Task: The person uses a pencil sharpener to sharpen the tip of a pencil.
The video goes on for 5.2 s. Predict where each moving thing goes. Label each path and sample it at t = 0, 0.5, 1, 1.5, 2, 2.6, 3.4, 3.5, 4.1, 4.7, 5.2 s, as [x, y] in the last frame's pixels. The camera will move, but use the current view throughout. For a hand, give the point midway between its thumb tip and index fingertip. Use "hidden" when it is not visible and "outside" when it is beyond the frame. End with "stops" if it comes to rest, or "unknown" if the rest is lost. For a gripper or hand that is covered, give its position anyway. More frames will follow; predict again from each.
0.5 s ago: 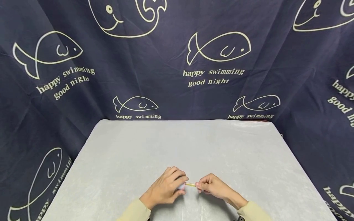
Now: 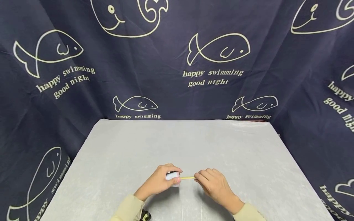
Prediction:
pale blue and pink pencil sharpener: [173, 177] [178, 186] [174, 181] [175, 177] [179, 181] [175, 176] [178, 184] [174, 180] [171, 184] [176, 180] [170, 178]
yellow pencil: [191, 178] [194, 186] [191, 180] [193, 177] [194, 180] [193, 175] [192, 183] [190, 179] [190, 180] [191, 180] [189, 178]
left hand: [186, 177] [189, 187] [186, 181] [188, 177] [190, 181] [188, 175] [189, 184] [185, 180] [185, 179] [187, 181] [183, 178]
right hand: [198, 179] [201, 190] [198, 181] [201, 177] [199, 183] [201, 176] [198, 185] [195, 183] [196, 180] [198, 183] [197, 178]

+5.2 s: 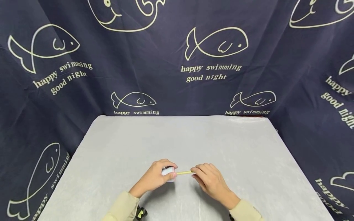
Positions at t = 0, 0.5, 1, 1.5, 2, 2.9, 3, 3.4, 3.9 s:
pale blue and pink pencil sharpener: [169, 173] [171, 173] [176, 178] [171, 168] [176, 174] [176, 175] [177, 174] [166, 163] [165, 158]
yellow pencil: [187, 173] [188, 172] [191, 178] [188, 166] [191, 172] [191, 174] [192, 173] [197, 165] [205, 157]
left hand: [181, 173] [184, 173] [186, 178] [183, 167] [187, 175] [188, 176] [187, 177] [176, 164] [170, 161]
right hand: [195, 173] [195, 174] [196, 181] [197, 167] [196, 176] [195, 179] [197, 178] [205, 172] [210, 166]

